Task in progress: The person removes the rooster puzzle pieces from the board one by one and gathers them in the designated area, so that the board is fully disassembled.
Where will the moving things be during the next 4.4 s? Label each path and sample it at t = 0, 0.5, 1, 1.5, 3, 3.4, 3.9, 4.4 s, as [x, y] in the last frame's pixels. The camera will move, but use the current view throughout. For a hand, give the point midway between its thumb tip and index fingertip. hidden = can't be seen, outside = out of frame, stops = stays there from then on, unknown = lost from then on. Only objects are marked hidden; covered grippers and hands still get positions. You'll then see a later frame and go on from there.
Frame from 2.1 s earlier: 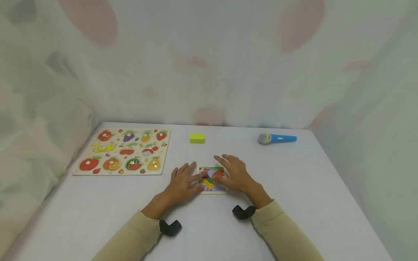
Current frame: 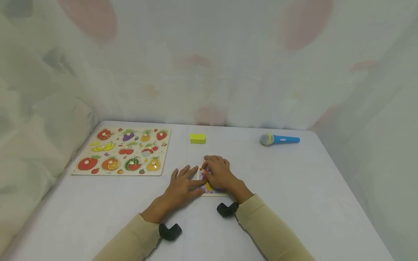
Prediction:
rooster head puzzle piece: [204, 172] [205, 173] [204, 173] [204, 173] [246, 155] [247, 159] [247, 162] [248, 163]
right hand: [199, 172] [201, 171] [200, 172] [198, 171] [242, 155] [244, 158] stops

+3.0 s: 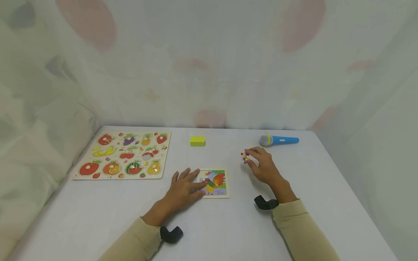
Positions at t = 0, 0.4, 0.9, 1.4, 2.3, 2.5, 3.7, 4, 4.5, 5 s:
right hand: [241, 157] [243, 159] [244, 162] [246, 161] [233, 154] [227, 156] [207, 170] [207, 174] stops

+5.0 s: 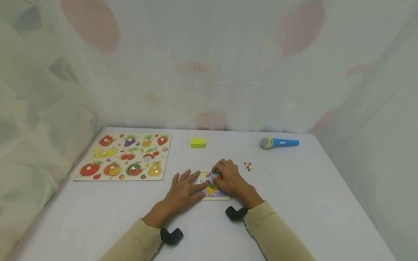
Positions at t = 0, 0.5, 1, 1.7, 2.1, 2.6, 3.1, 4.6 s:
light blue puzzle piece: [213, 176] [213, 176] [213, 176] [213, 174] [220, 166] [240, 159] [263, 157] [266, 165]
right hand: [207, 177] [210, 175] [209, 176] [208, 172] [215, 166] [237, 159] [261, 157] [265, 165]

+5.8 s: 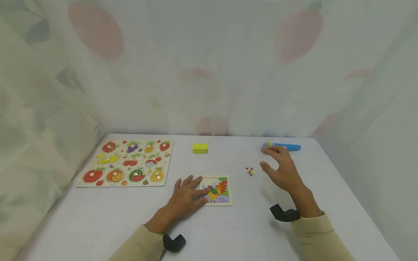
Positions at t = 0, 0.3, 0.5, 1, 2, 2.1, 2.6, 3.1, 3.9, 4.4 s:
green and red puzzle piece: [223, 181] [223, 181] [223, 181] [223, 181] [223, 181] [223, 181] [224, 181] [224, 181] [224, 181] [228, 173]
right hand: [258, 158] [249, 159] [242, 160] [226, 166] [217, 179] [217, 180] [216, 182] [215, 182] [219, 182] [223, 173]

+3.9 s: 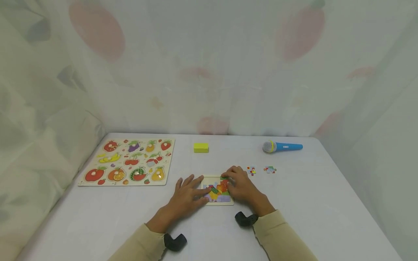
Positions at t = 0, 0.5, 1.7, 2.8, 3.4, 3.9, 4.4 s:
green and red puzzle piece: [225, 181] [229, 173] [279, 161] [292, 170] stops
right hand: [220, 181] [224, 173] [277, 161] [291, 168] [293, 166] [280, 156] [258, 156]

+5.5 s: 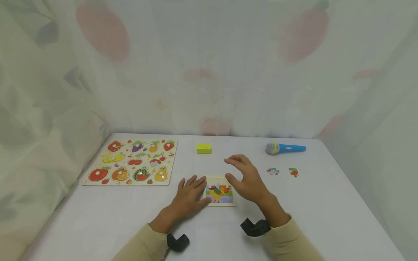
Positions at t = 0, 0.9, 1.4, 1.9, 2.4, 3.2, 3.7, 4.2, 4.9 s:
purple, green and yellow puzzle piece: [211, 190] [211, 190] [211, 190] [211, 190] [211, 190] [212, 190] [224, 181] [242, 180] [260, 183]
right hand: [220, 168] [209, 184] [208, 190] [210, 189] [207, 190] [207, 189] [219, 182] [238, 181] [256, 184]

